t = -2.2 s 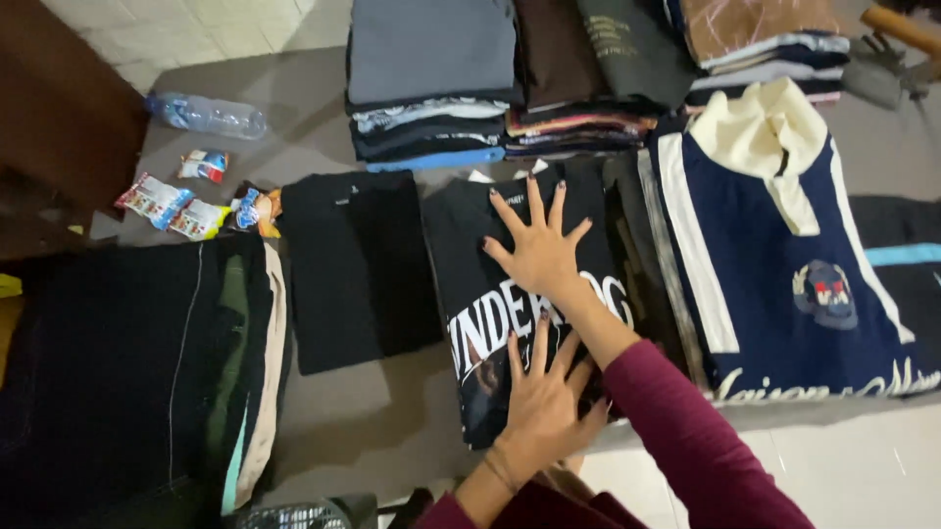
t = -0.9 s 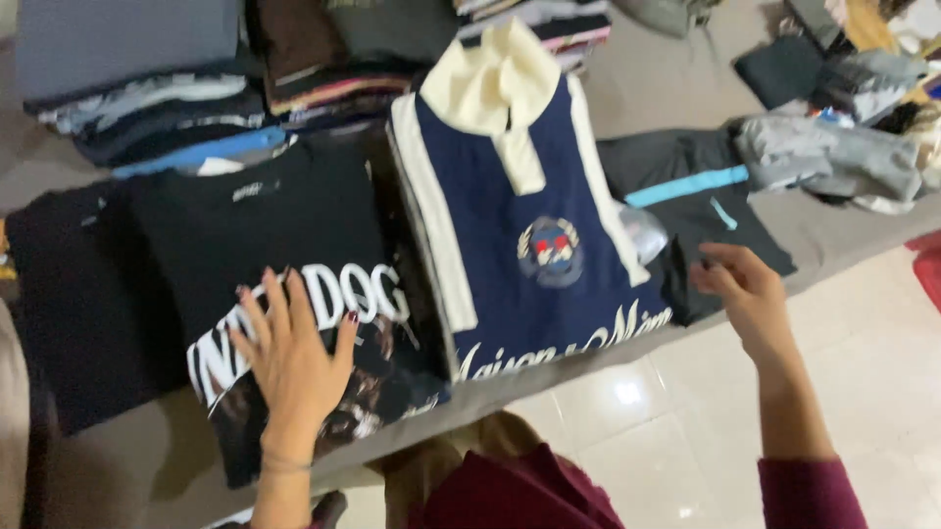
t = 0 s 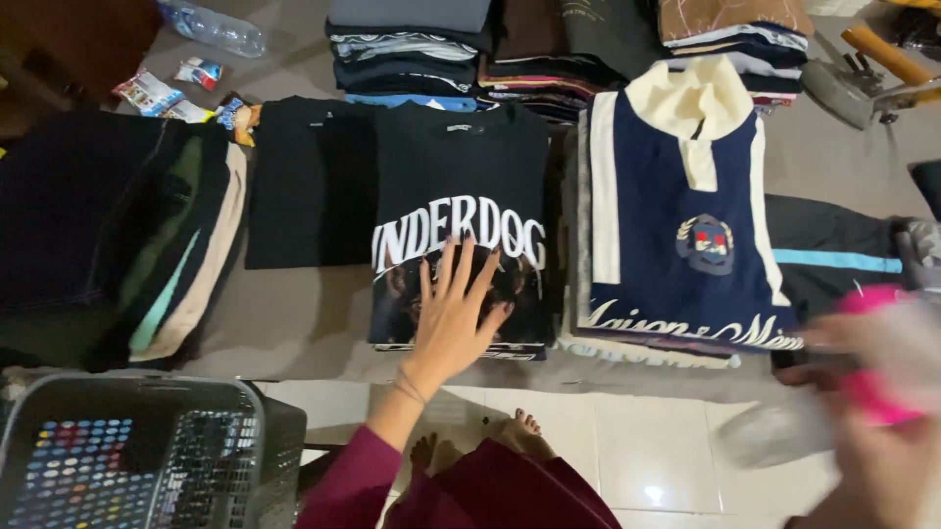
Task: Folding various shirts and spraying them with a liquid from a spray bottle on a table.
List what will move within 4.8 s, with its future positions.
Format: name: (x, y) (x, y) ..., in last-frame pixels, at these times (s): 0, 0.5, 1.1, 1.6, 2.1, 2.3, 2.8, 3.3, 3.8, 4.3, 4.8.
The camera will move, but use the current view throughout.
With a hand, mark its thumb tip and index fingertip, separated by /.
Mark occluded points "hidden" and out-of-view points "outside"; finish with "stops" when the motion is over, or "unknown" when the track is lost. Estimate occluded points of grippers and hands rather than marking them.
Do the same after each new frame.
clear spray bottle with pink nozzle: (838, 397) (521, 312) (523, 402) (573, 417) (556, 362) (522, 358) (520, 377) (532, 388) (728, 438) (929, 250) hidden
black Underdog print T-shirt: (460, 228) (460, 228) (460, 228) (464, 226) (464, 189) (464, 181) (465, 181) (477, 182) (478, 226) (467, 225) (467, 225)
left hand: (504, 304)/(494, 252) (349, 396)/(345, 363) (356, 376)/(364, 356) (523, 343)/(531, 335) (475, 219)/(481, 209) (475, 195)/(477, 185) (470, 190)/(475, 191) (476, 198)/(483, 198) (524, 301)/(535, 293) (454, 295)/(462, 284) (301, 291)/(280, 276)
right hand: (838, 377)/(845, 312) (513, 272)/(515, 272) (516, 379)/(524, 364) (556, 392)/(576, 361) (538, 333)/(541, 323) (499, 338)/(511, 315) (500, 361)/(506, 339) (506, 371)/(515, 357) (677, 428)/(669, 391) (877, 280)/outside unknown

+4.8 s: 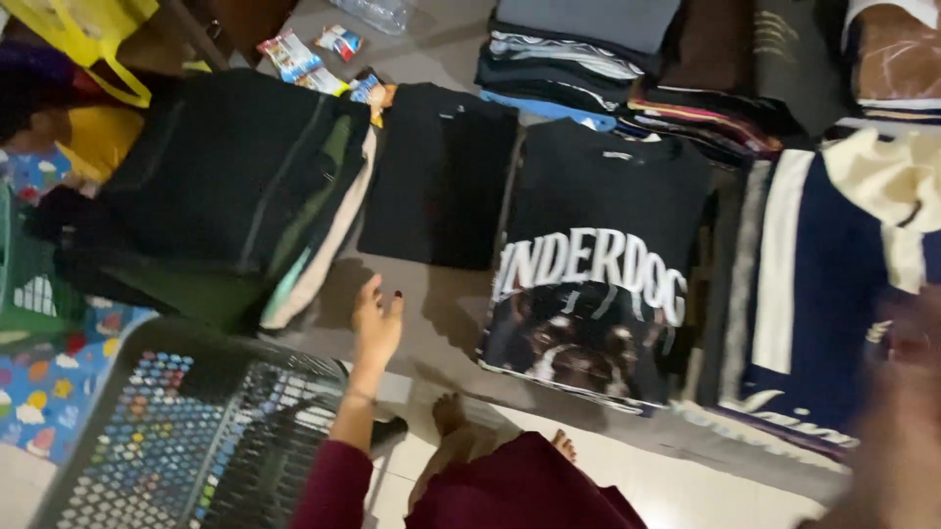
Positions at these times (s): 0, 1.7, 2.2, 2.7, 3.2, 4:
plain black folded T-shirt: (438, 176) (641, 124) (583, 279) (583, 275) stops
left hand: (397, 295)/(378, 274) (509, 101)/(525, 49) (510, 307)/(503, 298) (529, 169)/(519, 166) (519, 262)/(509, 262) (510, 250)/(500, 265)

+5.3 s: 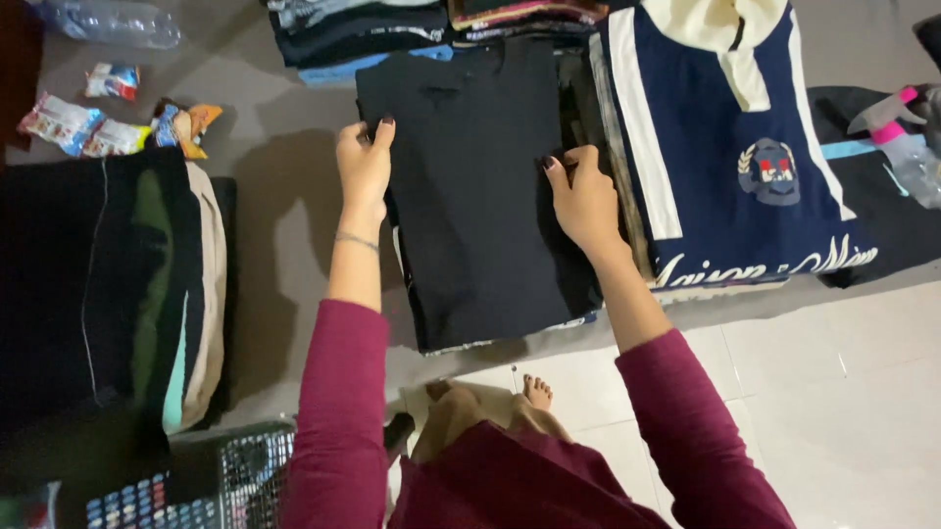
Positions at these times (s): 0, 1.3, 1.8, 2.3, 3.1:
clear spray bottle with pink nozzle: (904, 151) (904, 151) (915, 143) outside (562, 335)
left hand: (388, 122)/(373, 128) (571, 231)/(534, 174) (569, 235)/(528, 182) (570, 237)/(514, 187) (366, 435)/(366, 403)
right hand: (550, 162)/(568, 160) outside (895, 149)/(920, 97) outside (536, 297)/(539, 290)

